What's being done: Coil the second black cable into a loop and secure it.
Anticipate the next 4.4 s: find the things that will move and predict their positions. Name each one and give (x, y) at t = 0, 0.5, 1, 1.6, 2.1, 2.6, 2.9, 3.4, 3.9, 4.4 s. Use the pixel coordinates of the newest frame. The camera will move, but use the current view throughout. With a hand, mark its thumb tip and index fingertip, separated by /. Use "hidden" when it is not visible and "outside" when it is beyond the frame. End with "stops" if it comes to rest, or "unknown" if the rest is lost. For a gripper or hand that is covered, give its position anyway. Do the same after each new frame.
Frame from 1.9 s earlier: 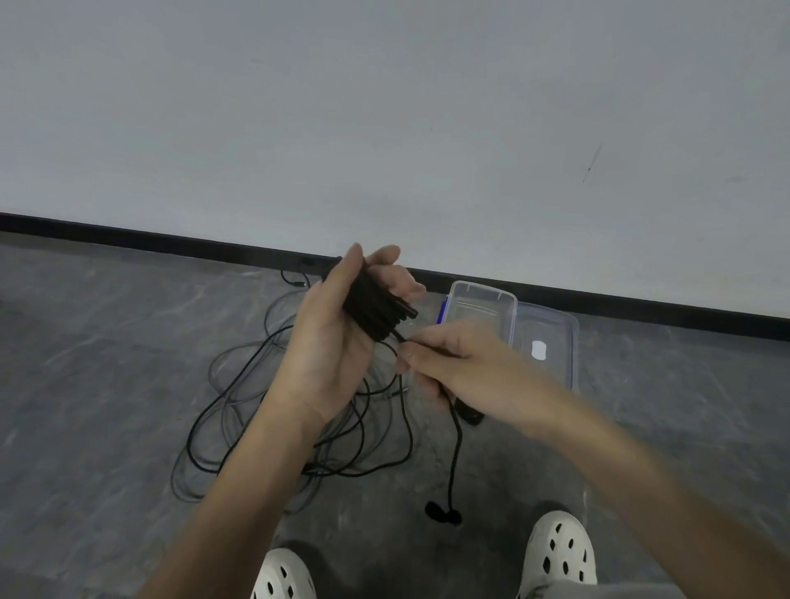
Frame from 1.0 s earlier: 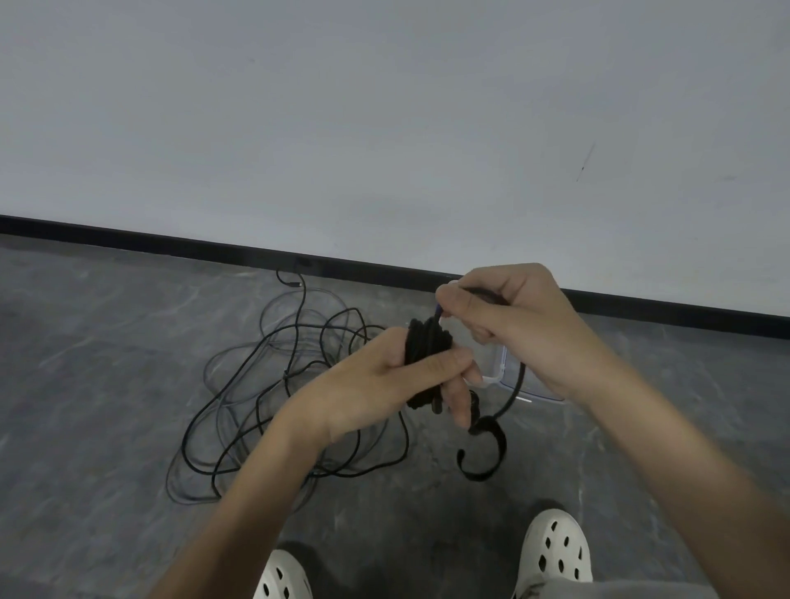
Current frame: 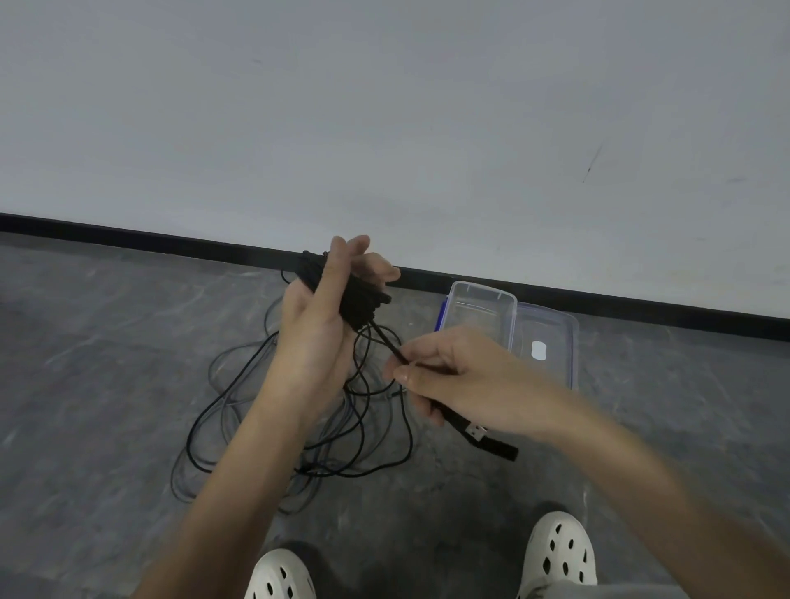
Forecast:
black USB cable with strap: (348, 293) (366, 293) (426, 338) (441, 350) (464, 374) (470, 348) (475, 343) (460, 333) (474, 351) (480, 350)
left hand: (340, 238)/(370, 240) (401, 280)/(427, 302) (484, 373)/(454, 372) (475, 359)/(473, 400) (502, 412)/(500, 437) (506, 368)/(491, 388) (496, 367)/(472, 339) (486, 351)/(456, 333) (504, 370)/(475, 343) (504, 365)/(484, 344)
right hand: (394, 367)/(385, 388) (422, 337)/(402, 341) (443, 306)/(426, 308) (478, 290)/(471, 280) (437, 307)/(438, 324) (458, 282)/(467, 305) (457, 285)/(455, 291) (460, 288)/(436, 305) (470, 314)/(446, 291) (473, 304)/(458, 296)

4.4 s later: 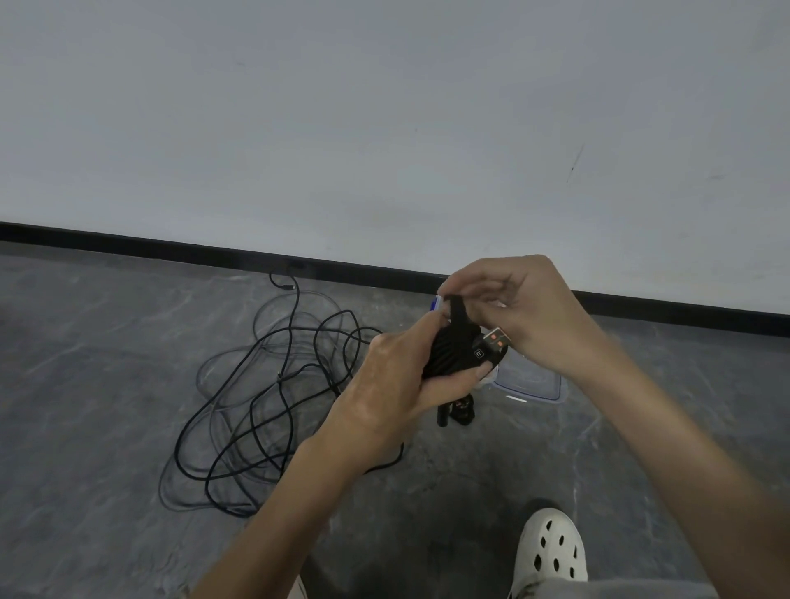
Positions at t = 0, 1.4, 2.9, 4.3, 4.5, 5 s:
black USB cable with strap: (460, 351) (460, 357) (419, 352) (403, 344) (403, 339) (416, 354)
left hand: (485, 365)/(464, 345) (487, 363)/(461, 361) (442, 335)/(424, 346) (397, 301)/(413, 343) (394, 296)/(406, 345) (423, 322)/(419, 355)
right hand: (454, 305)/(438, 297) (459, 293)/(442, 282) (510, 254)/(504, 223) (399, 340)/(399, 326) (394, 338)/(410, 314) (408, 352)/(392, 326)

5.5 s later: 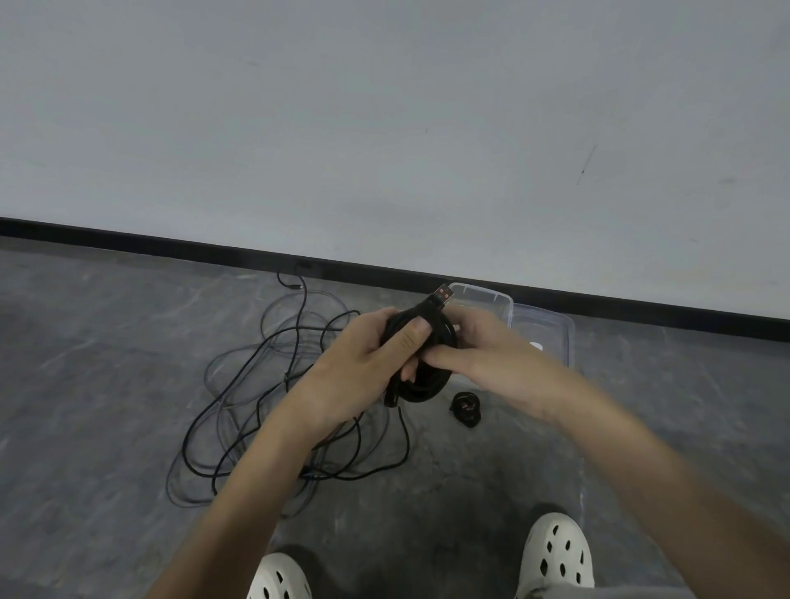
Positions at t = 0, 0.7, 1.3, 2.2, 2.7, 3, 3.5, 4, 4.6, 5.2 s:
black USB cable with strap: (421, 352) (433, 366) (454, 380) (459, 393) (461, 394) (465, 400) (431, 371) (419, 373) (429, 385) (439, 392)
left hand: (428, 320)/(430, 348) (447, 342)/(458, 350) (459, 382)/(458, 382) (493, 406)/(461, 369) (485, 395)/(458, 363) (484, 382)/(464, 369) (432, 317)/(434, 348) (415, 308)/(428, 364) (437, 320)/(445, 356) (448, 331)/(444, 352)
right hand: (418, 356)/(400, 334) (446, 291)/(421, 326) (444, 315)/(451, 308) (464, 319)/(454, 296) (459, 294)/(460, 284) (465, 283)/(466, 272) (445, 326)/(437, 327) (431, 357)/(399, 362) (432, 351)/(441, 343) (437, 357)/(441, 346)

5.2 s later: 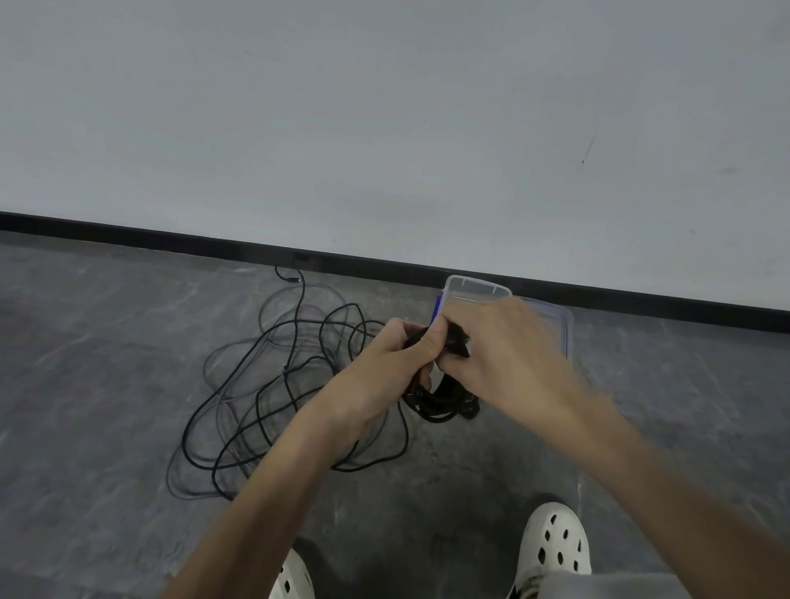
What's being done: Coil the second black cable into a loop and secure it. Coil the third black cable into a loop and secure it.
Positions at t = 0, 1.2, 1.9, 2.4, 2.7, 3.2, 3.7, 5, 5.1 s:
black USB cable with strap: (437, 383) (454, 362) (508, 415) stops
long black cable: (294, 389) (294, 389) (294, 389) (294, 389) (294, 389) (294, 389) (294, 389) (315, 363) (321, 355)
left hand: (447, 321)/(442, 343) (466, 405)/(450, 310) (509, 435)/(504, 391) (503, 426)/(505, 396) (503, 426)/(507, 394) (425, 410)/(431, 393) (335, 416)/(336, 399) (289, 347)/(290, 374) (302, 341)/(300, 372)
right hand: (435, 348)/(439, 337) (464, 357)/(452, 340) (509, 438)/(504, 395) (503, 424)/(510, 408) (504, 426)/(513, 399) (448, 403)/(449, 389) (358, 424)/(352, 400) (378, 297)/(361, 305) (398, 283)/(379, 289)

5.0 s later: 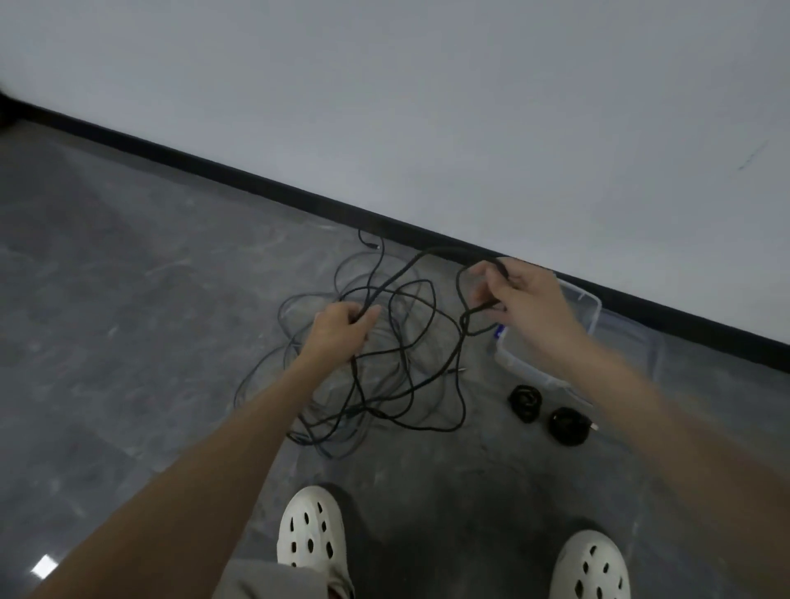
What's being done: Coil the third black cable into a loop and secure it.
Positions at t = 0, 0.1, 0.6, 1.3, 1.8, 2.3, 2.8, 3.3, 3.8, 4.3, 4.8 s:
long black cable: (389, 327) (399, 320) (439, 313) (443, 310) (445, 305) (489, 336) (493, 326) (460, 336) (442, 346) (464, 355) (410, 365)
left hand: (376, 304)/(371, 331) (395, 300)/(386, 330) (418, 243)/(425, 267) (437, 190)/(453, 197) (441, 216)/(451, 207) (541, 378)/(536, 341) (535, 311)/(555, 336) (446, 215)/(483, 239) (397, 251)/(404, 251) (505, 268)/(524, 299) (378, 218)/(399, 233)
right hand: (486, 270)/(469, 274) (518, 258)/(497, 259) (605, 277)/(585, 268) (534, 381)/(509, 332) (593, 261)/(573, 273) (674, 205)/(644, 211) (613, 222)/(560, 244) (620, 311)/(596, 233) (584, 291)/(583, 335) (548, 265)/(524, 258) (488, 374)/(485, 387)

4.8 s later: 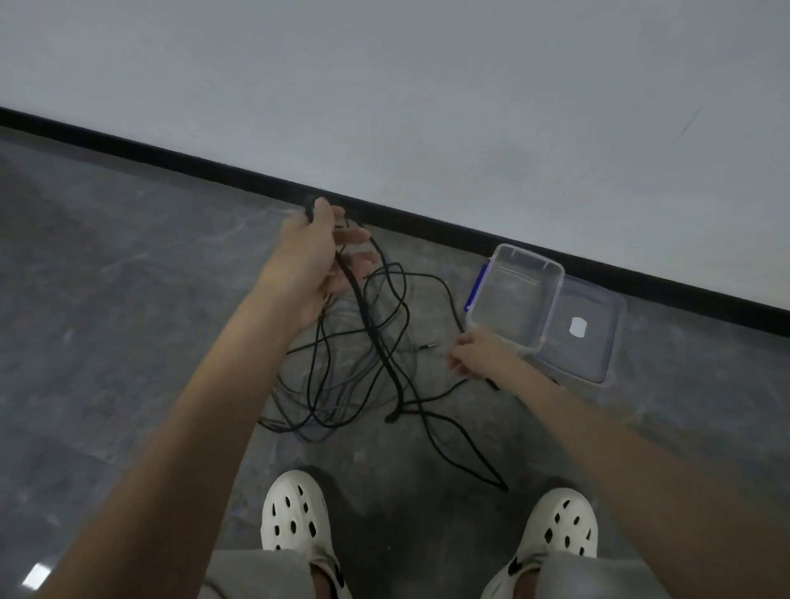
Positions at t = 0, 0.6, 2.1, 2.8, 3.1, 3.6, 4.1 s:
long black cable: (377, 346) (372, 353) (382, 345) (392, 322) (400, 322) (397, 338) (421, 331)
left hand: (321, 199)/(346, 213) (303, 292)/(292, 288) (503, 347)/(524, 354) (544, 363)/(555, 370) (456, 314)/(465, 303) (467, 351)/(498, 333) (455, 252)/(471, 266)
right hand: (453, 349)/(450, 361) (411, 399)/(406, 401) (506, 279)/(490, 287) (574, 241)/(534, 254) (597, 225)/(542, 249) (603, 209)/(559, 215) (552, 221)/(485, 230)

